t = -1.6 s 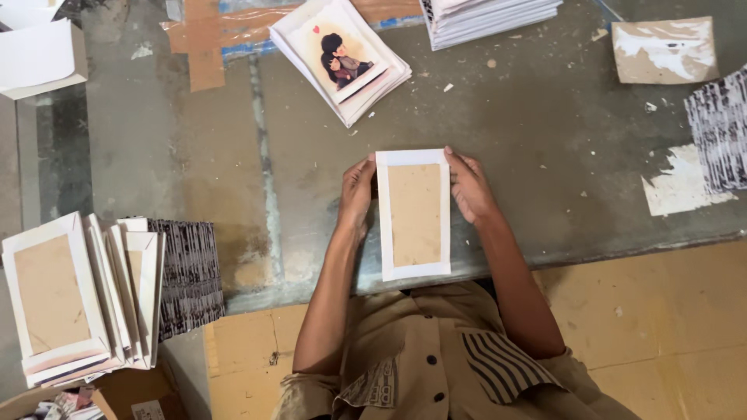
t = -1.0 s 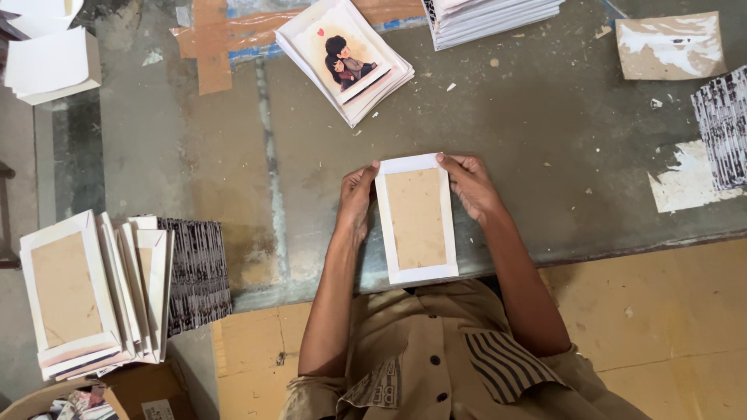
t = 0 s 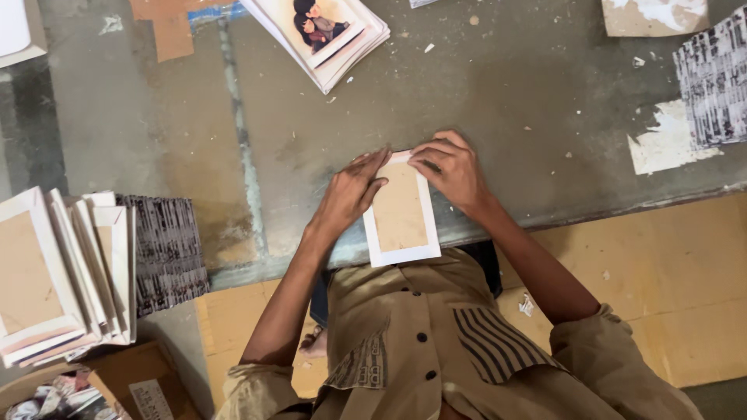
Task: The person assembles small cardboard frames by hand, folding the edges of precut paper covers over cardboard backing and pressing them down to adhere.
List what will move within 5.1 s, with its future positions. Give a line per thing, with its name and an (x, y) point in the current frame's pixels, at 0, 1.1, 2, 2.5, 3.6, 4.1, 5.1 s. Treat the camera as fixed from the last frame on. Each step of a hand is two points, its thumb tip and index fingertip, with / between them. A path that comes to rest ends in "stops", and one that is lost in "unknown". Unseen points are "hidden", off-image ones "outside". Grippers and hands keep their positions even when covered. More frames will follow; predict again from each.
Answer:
white paper-covered cardboard panel with couple print: (399, 210) (398, 212) (394, 203) (400, 170) (408, 196) (403, 195) (399, 204)
left hand: (385, 181)/(386, 149) (413, 115)/(396, 93) (424, 102)/(413, 100) (392, 132)/(394, 111) (366, 149)/(376, 163) (369, 150)/(379, 157) (375, 183)/(385, 164)
right hand: (411, 165)/(413, 157) (397, 192)/(403, 160) (390, 214)/(447, 146) (408, 209)/(483, 165) (443, 133)/(429, 147) (423, 146)/(420, 149) (398, 193)/(398, 152)

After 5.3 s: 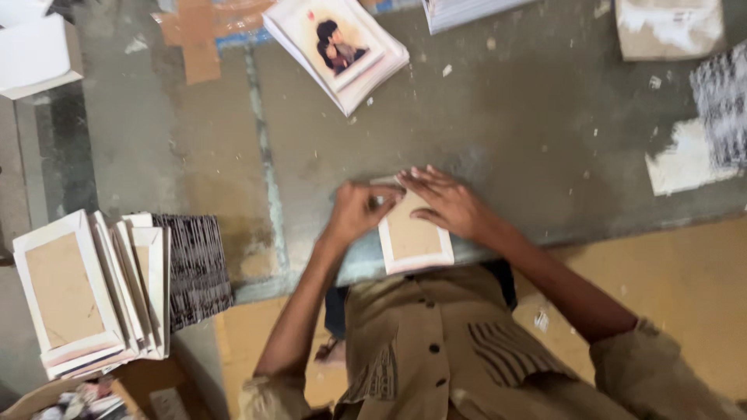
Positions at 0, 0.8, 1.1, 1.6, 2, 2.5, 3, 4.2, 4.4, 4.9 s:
white paper-covered cardboard panel with couple print: (413, 228) (406, 220) (394, 218) (406, 230) (261, 177) (39, 283) (89, 283) stops
white paper-covered cardboard panel with couple print: (333, 43) (333, 43) (333, 43) (333, 43) (333, 43) (333, 43) (333, 43) (381, 173) (392, 232) (402, 196)
left hand: (390, 196)/(397, 190) (426, 137)/(416, 101) (448, 136)/(445, 97) (420, 179)/(397, 173) (246, 223)/(244, 199) (98, 355)/(17, 320) (306, 100)/(325, 70) (305, 108)/(308, 100) (376, 210)/(396, 164) (374, 195)/(381, 166)
right hand: (412, 217)/(403, 176) (403, 210)/(424, 164) (398, 212)/(447, 152) (390, 263)/(435, 198) (424, 234)/(449, 202) (406, 241)/(417, 217) (414, 233)/(419, 215) (423, 192)/(413, 181) (421, 222)/(420, 210) (421, 193)/(410, 161)

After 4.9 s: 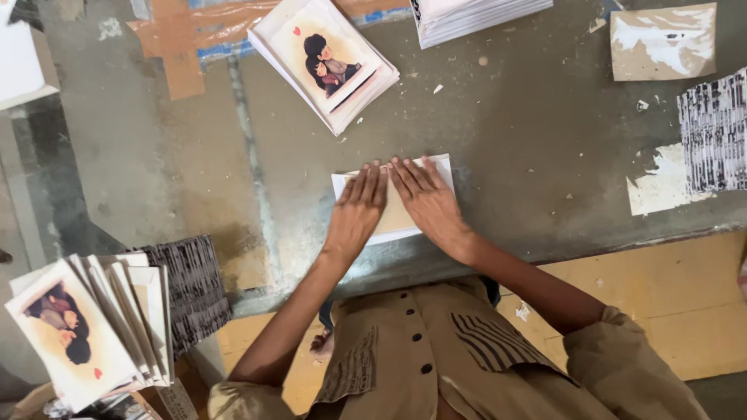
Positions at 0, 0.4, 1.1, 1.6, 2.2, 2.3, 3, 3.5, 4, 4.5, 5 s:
white paper-covered cardboard panel with couple print: (394, 199) (390, 197) (416, 208) (416, 207) (423, 202) (425, 201) (425, 216) (410, 210) (407, 225) (399, 224) (410, 238)
left hand: (365, 201)/(373, 171) (377, 173)/(360, 153) (387, 195)/(411, 176) (341, 210)/(325, 190) (400, 179)/(378, 191) (396, 192)/(387, 210) (392, 227)/(398, 230) (371, 162)/(384, 173) (378, 174)/(380, 166) (388, 203)/(393, 183) (424, 144)/(407, 108)
right hand: (414, 196)/(403, 164) (388, 221)/(427, 151) (426, 204)/(427, 179) (474, 208)/(512, 170) (426, 223)/(486, 163) (433, 214)/(494, 158) (449, 173)/(437, 170) (438, 154)/(423, 166) (424, 182)/(423, 166) (403, 220)/(405, 175) (409, 223)/(419, 185)

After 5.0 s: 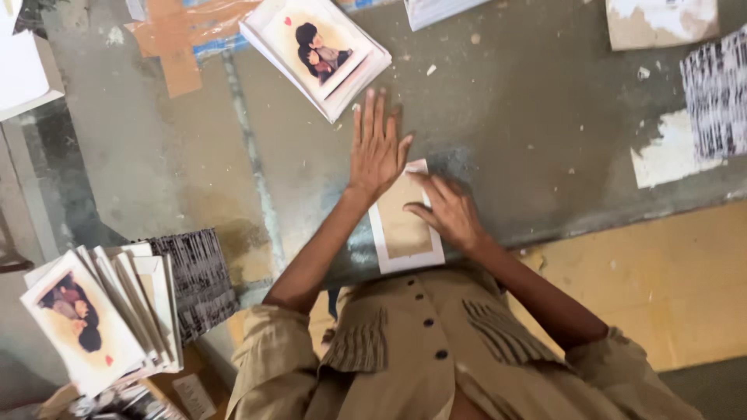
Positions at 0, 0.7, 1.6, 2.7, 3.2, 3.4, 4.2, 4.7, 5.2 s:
white paper-covered cardboard panel with couple print: (404, 218) (387, 210) (391, 188) (387, 212) (386, 206) (388, 207) (384, 219) outside (97, 322)
left hand: (413, 123)/(394, 88) (407, 144)/(385, 145) (348, 153)/(371, 161) (368, 200)/(369, 176) (356, 103)/(348, 91) (402, 129)/(390, 92) (400, 172)/(378, 166) outside outside
right hand: (402, 203)/(410, 166) (394, 227)/(441, 158) (437, 138)/(413, 147) (403, 177)/(403, 166) (387, 209)/(385, 172) (387, 208)/(395, 167) (385, 260)/(418, 185) (367, 188)/(382, 144) (326, 106)/(327, 96)

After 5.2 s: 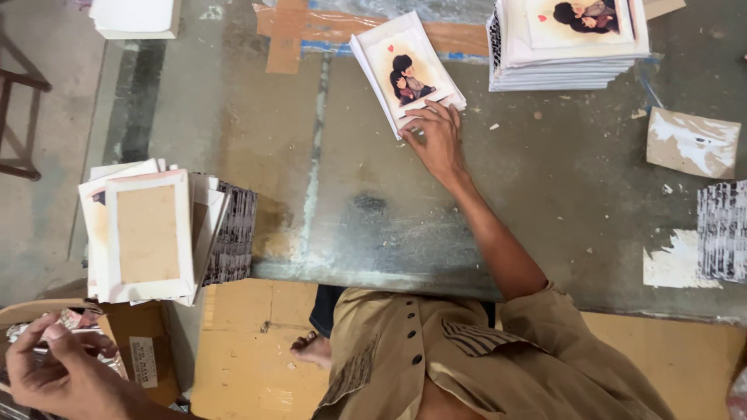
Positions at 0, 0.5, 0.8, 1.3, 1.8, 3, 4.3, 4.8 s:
left hand: (59, 332)/(63, 328) (325, 215)/(328, 211) (389, 117)/(388, 121) (386, 118)/(392, 119) (393, 130)/(395, 132) (398, 132)/(397, 135) (413, 128)/(412, 116) (408, 127)/(407, 119)
right hand: (401, 135)/(405, 128) (399, 138)/(397, 126) (403, 135)/(399, 122) (402, 130)/(403, 123) (402, 131)/(400, 124) (411, 119)/(412, 109) (427, 142)/(425, 130) (431, 141)/(432, 127)

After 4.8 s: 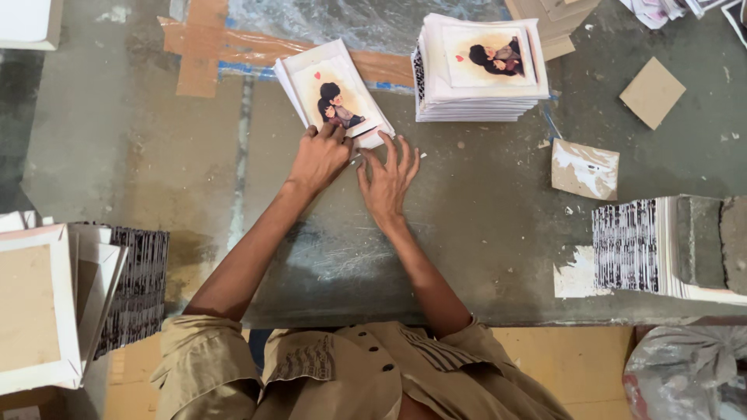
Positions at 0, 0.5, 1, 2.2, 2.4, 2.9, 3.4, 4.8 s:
white paper-covered cardboard panel with couple print: (333, 98) (323, 104) (326, 96) (349, 243) (359, 284) (354, 302) (357, 254) (365, 255)
left hand: (340, 150)/(339, 141) (358, 145)/(356, 136) (377, 133)/(369, 130) (325, 209)/(331, 218) (335, 245)/(340, 231) (335, 295)/(356, 280) (344, 231)/(352, 213) (356, 222)/(341, 207)
right hand: (363, 165)/(364, 151) (371, 165)/(381, 145) (374, 156)/(385, 137) (381, 245)/(397, 184) (388, 288)/(392, 269) (382, 291)/(382, 269) (378, 233)/(370, 212) (349, 276)/(409, 214)

